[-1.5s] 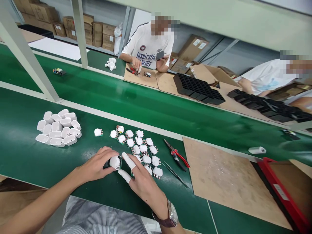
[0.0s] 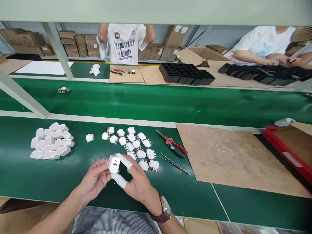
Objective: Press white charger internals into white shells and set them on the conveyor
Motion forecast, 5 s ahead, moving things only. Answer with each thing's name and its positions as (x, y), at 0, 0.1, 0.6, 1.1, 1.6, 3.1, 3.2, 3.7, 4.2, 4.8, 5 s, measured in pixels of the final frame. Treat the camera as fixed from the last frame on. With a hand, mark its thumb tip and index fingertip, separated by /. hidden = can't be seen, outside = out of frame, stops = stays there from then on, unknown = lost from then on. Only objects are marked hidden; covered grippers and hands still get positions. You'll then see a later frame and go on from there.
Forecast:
white charger shell: (114, 164) (114, 164) (113, 165) (112, 166) (111, 165) (111, 109) stops
white charger shell: hidden hidden hidden hidden hidden hidden hidden hidden (81, 154) (93, 155) (92, 155)
white-capped charger circuit board: (90, 138) (90, 138) (90, 138) (90, 138) (90, 138) (90, 138) (90, 138) (89, 139) (100, 159) (102, 160) (99, 159)
left hand: (110, 161)/(112, 162) (110, 161)/(111, 162) (110, 162)/(113, 163) (113, 167)/(113, 163) (115, 166)/(113, 164) (68, 114)/(63, 107) (53, 122)/(47, 116) (74, 148)/(72, 144) (80, 161)/(84, 161) (94, 162)/(95, 146) (96, 163)/(95, 145)
right hand: (116, 173)/(117, 155) (117, 173)/(116, 155) (118, 173)/(116, 155) (116, 174)/(116, 154) (116, 174)/(115, 155) (159, 156)/(153, 152) (147, 164)/(143, 160) (96, 146)/(94, 144) (113, 161)/(100, 158) (108, 164)/(101, 155) (104, 164)/(98, 154)

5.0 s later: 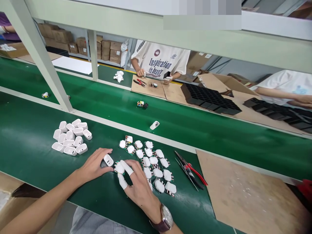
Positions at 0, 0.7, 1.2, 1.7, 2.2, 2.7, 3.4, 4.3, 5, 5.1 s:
white charger shell: (108, 160) (112, 167) (108, 169) (107, 169) (108, 167) (108, 173) (107, 170) (142, 165) (184, 126) (184, 126)
white-capped charger circuit board: (119, 168) (121, 170) (116, 171) (114, 171) (112, 168) hidden hidden hidden hidden hidden
left hand: (111, 169)/(112, 150) (114, 173)/(115, 162) (117, 173)/(114, 163) (117, 174)/(114, 163) (115, 173)/(113, 164) (111, 171)/(114, 164) (112, 173)/(114, 164) (112, 152)/(110, 153) (129, 124)/(126, 109) (122, 121)/(116, 106)
right hand: (123, 174)/(120, 163) (125, 176)/(124, 165) (121, 178)/(119, 165) (120, 177)/(114, 162) (116, 178)/(111, 170) (112, 174)/(107, 168) (112, 172)/(109, 164) (129, 174)/(124, 171) (118, 176)/(118, 178) (116, 178)/(117, 178)

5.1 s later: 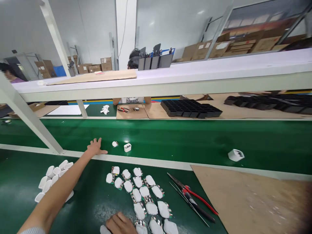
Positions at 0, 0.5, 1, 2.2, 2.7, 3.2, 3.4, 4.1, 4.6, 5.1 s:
white charger shell: hidden hidden hidden (82, 214) (70, 229) (73, 228) (74, 227) (75, 221) (73, 223) (75, 220)
white-capped charger circuit board: (115, 144) (118, 145) (108, 201) (114, 212) (109, 215) (99, 228) (98, 226) (97, 222) hidden hidden
left hand: (109, 152)/(102, 138) (120, 147)/(120, 146) (90, 191)/(93, 176) (98, 226)/(101, 201) outside/(104, 209) outside/(102, 213) outside/(102, 213) (101, 232)/(103, 211) (98, 231)/(101, 209) (95, 220)/(94, 223)
right hand: (103, 228)/(107, 229) (121, 218)/(116, 216) (109, 213)/(110, 203) (123, 225)/(113, 215) (111, 222)/(113, 202) outside/(101, 215) outside/(99, 213) outside/(99, 233) (102, 231)/(96, 214) (114, 216)/(108, 203)

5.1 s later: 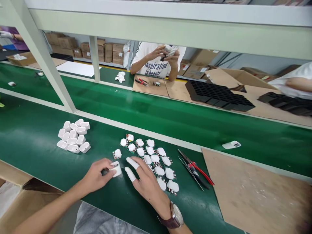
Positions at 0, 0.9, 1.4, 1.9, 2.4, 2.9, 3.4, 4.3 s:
white charger shell: (116, 170) (109, 111) (190, 133) stops
white-capped charger circuit board: (117, 153) (119, 155) (118, 156) (117, 157) (124, 158) (120, 162) (119, 164) (116, 162)
white charger shell: (85, 148) (85, 148) (84, 150) (101, 159) (113, 156) (113, 160) stops
left hand: (115, 169)/(113, 171) (110, 113)/(110, 111) (79, 153)/(88, 146) (102, 167)/(106, 157) (112, 164)/(116, 149) (116, 171)/(118, 156) (118, 167)/(120, 156) (118, 169)/(121, 157)
right hand: (131, 169)/(127, 160) (129, 165)/(119, 155) unknown

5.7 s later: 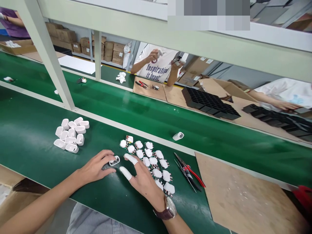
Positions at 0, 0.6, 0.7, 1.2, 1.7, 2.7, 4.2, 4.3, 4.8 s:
white charger shell: (114, 161) (119, 151) (124, 149) (126, 112) (227, 153) stops
white charger shell: (72, 148) (72, 148) (72, 148) (71, 148) (71, 147) (115, 162) stops
white-capped charger circuit board: (129, 139) (129, 139) (129, 139) (129, 139) (123, 158) (123, 167) (118, 165) (119, 164) hidden
left hand: (113, 167)/(117, 159) (113, 147)/(109, 150) (117, 143)/(112, 145) (118, 114)/(117, 112) (76, 150)/(77, 148) (118, 172)/(120, 158) stops
right hand: (125, 167)/(124, 155) (143, 177)/(140, 173) (146, 177)/(144, 177) (141, 147)/(136, 143) (130, 159)/(125, 158) (129, 173)/(125, 163) (123, 172)/(117, 165) (124, 172)/(117, 166) (125, 168)/(121, 158)

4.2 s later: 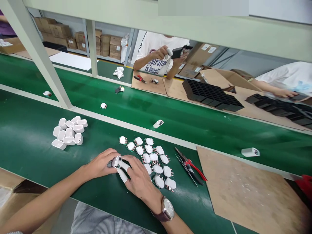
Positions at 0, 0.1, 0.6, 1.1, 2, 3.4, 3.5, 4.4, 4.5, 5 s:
white charger shell: (117, 162) (117, 161) (116, 162) (119, 157) (105, 146) (142, 118) stops
white-capped charger circuit board: (103, 105) (103, 105) (103, 105) (103, 105) (132, 114) (122, 173) (124, 174) (127, 163) (123, 162) (119, 161)
white charger shell: (78, 138) (78, 138) (78, 138) (78, 138) (78, 138) (78, 138) (78, 138) (116, 157) (115, 159) (116, 160)
left hand: (117, 168)/(121, 157) (117, 168)/(121, 157) (117, 168)/(122, 156) (113, 160)/(117, 160) (102, 141)/(101, 144) unknown
right hand: (122, 170)/(117, 163) (123, 170)/(116, 164) (125, 165)/(120, 156) (163, 138)/(164, 128) (127, 117)/(128, 113) (131, 173)/(122, 163) (130, 174)/(124, 163) (130, 169)/(126, 159) (128, 169)/(123, 158) (130, 170)/(123, 168)

